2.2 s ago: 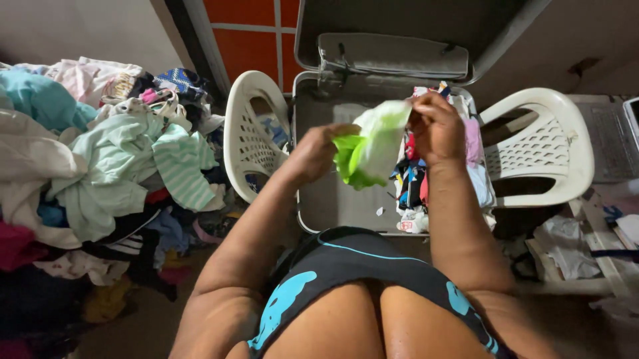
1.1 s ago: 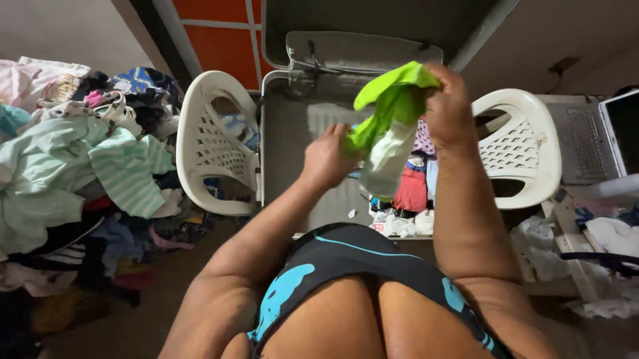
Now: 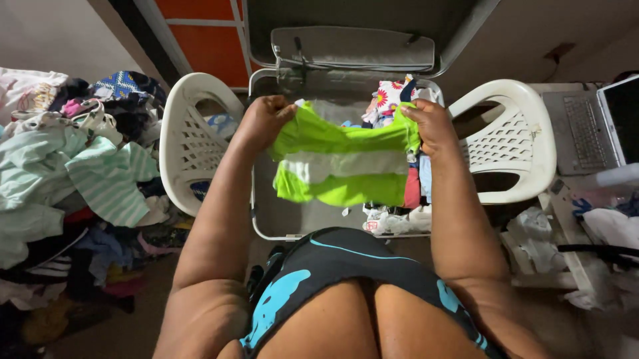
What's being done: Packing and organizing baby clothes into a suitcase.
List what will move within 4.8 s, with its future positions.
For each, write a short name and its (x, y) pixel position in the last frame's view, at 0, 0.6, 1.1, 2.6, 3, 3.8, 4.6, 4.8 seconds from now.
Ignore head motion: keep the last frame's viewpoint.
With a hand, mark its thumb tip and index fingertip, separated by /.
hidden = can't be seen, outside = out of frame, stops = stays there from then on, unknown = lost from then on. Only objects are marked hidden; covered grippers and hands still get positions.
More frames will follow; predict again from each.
lime green and white baby dress: (344, 152) (351, 137) (356, 129) (363, 128) (369, 121) (347, 139) (355, 135) (370, 121)
left hand: (296, 108)/(292, 114) (290, 87)/(288, 102) (334, 90)/(337, 103) (323, 83)/(342, 72) (356, 141)/(362, 127) (331, 118)/(321, 112) (340, 133)/(339, 116) (356, 144)/(351, 113)
right hand: (404, 109)/(400, 109) (425, 98)/(417, 91) (371, 96)/(368, 91) (379, 83)/(370, 76) (405, 72)/(398, 68) (387, 102)/(361, 105) (380, 132)/(389, 86) (382, 127)/(385, 75)

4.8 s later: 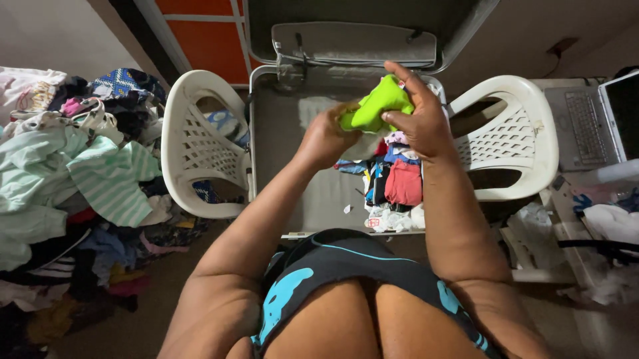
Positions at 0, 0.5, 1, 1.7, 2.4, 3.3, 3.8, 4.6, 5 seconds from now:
lime green and white baby dress: (373, 114) (375, 127) (365, 103) (398, 93) (350, 138) (404, 112) (445, 92) (428, 75) (416, 89)
left hand: (358, 137)/(353, 106) (356, 125)/(366, 120) (351, 116)/(364, 99) (341, 135)/(359, 162) (328, 141)/(350, 137) (391, 144)/(391, 131) (430, 116)/(426, 111) (417, 103)/(412, 81) (410, 114)/(407, 95)
right hand: (386, 120)/(389, 66) (403, 89)/(410, 49) (406, 110)/(377, 104) (398, 101)/(399, 84) (365, 155)/(361, 131) (396, 136)/(401, 117) (442, 106)/(445, 97) (420, 99)/(427, 81) (408, 114)/(412, 97)

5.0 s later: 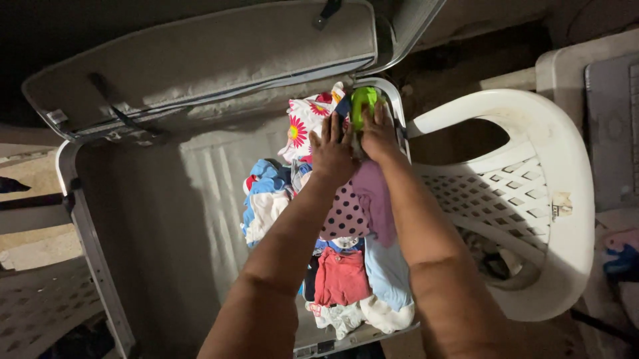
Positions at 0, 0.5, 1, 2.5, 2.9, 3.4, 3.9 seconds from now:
lime green and white baby dress: (365, 106) (364, 105) (370, 116) (247, 243) stops
left hand: (355, 157)/(348, 123) (357, 161)/(348, 121) (352, 166)/(345, 131) outside unknown
right hand: (365, 133)/(367, 105) (358, 133)/(364, 102) (362, 152)/(372, 125) unknown

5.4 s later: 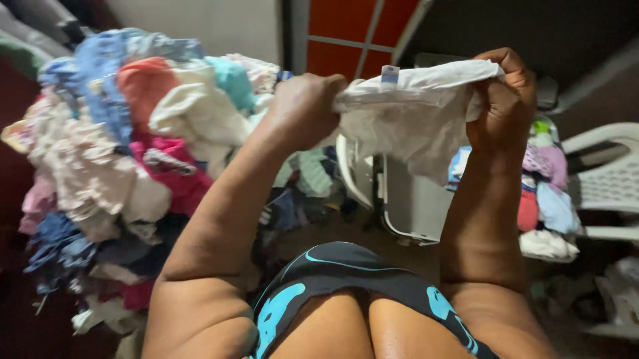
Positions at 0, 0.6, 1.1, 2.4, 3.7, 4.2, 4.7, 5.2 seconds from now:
white baby garment: (411, 110) (362, 124) (393, 169) (447, 234) (556, 228) (542, 200) (588, 179) (560, 206)
left hand: (335, 109)/(342, 89) (415, 68)/(411, 64) (451, 165)/(458, 132) (413, 208)/(436, 221) (517, 207)/(516, 195) (500, 157)/(496, 164) (576, 170)/(574, 167) (546, 187)/(549, 189)
right hand: (481, 77)/(479, 69) (405, 182)/(398, 162) (461, 149)/(466, 128) (508, 241)/(508, 230) (617, 258)/(629, 253) (618, 200)/(627, 200) (583, 191)/(582, 173) (562, 208)/(582, 189)

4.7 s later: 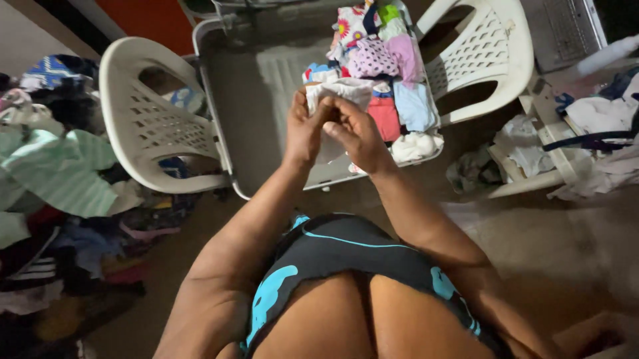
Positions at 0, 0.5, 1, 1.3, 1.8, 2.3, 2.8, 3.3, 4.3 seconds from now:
white baby garment: (339, 105) (360, 136) (379, 109) (376, 98) (369, 113) (364, 107) (361, 109) (360, 104) (353, 89)
left hand: (323, 98)/(324, 94) (352, 109)/(355, 110) (365, 101)/(360, 97) (375, 94)/(364, 87) (366, 115)/(362, 112) (370, 112)/(372, 98) (368, 117)/(366, 102) (361, 115)/(359, 100) (252, 136)/(245, 128)
right hand: (332, 125)/(327, 101) (370, 129)/(385, 99) (388, 103)/(391, 85) (387, 93)/(393, 76) (380, 103)/(393, 85) (359, 112)/(366, 97) (354, 118)/(362, 102) (358, 115)/(363, 99) (263, 144)/(258, 133)

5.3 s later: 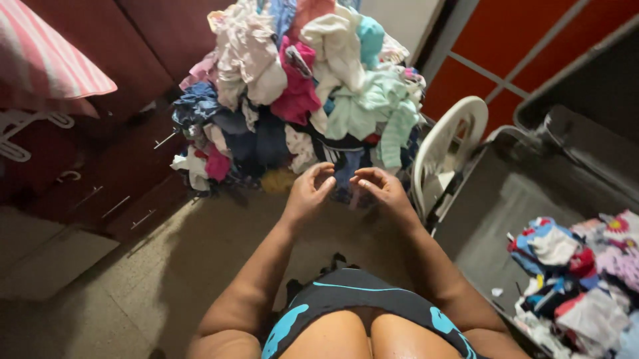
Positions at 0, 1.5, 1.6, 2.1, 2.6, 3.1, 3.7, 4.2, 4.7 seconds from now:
pale pink baby garment: (240, 48) outside outside (368, 54) (481, 149) (537, 236) (512, 265) (481, 222) (450, 224)
left hand: (332, 180)/(331, 167) outside outside (360, 63)/(364, 38) (455, 157)/(474, 114) (512, 224)/(518, 198) (467, 264)/(498, 244) (463, 166)/(470, 159) (470, 178)/(487, 183)
right hand: (361, 183)/(356, 174) (308, 57)/(309, 39) (300, 49)/(306, 24) (356, 75)/(386, 51) (539, 170)/(506, 138) (520, 265)/(529, 254) (546, 268)/(554, 256) (516, 260)/(516, 250) (483, 252)/(476, 244)

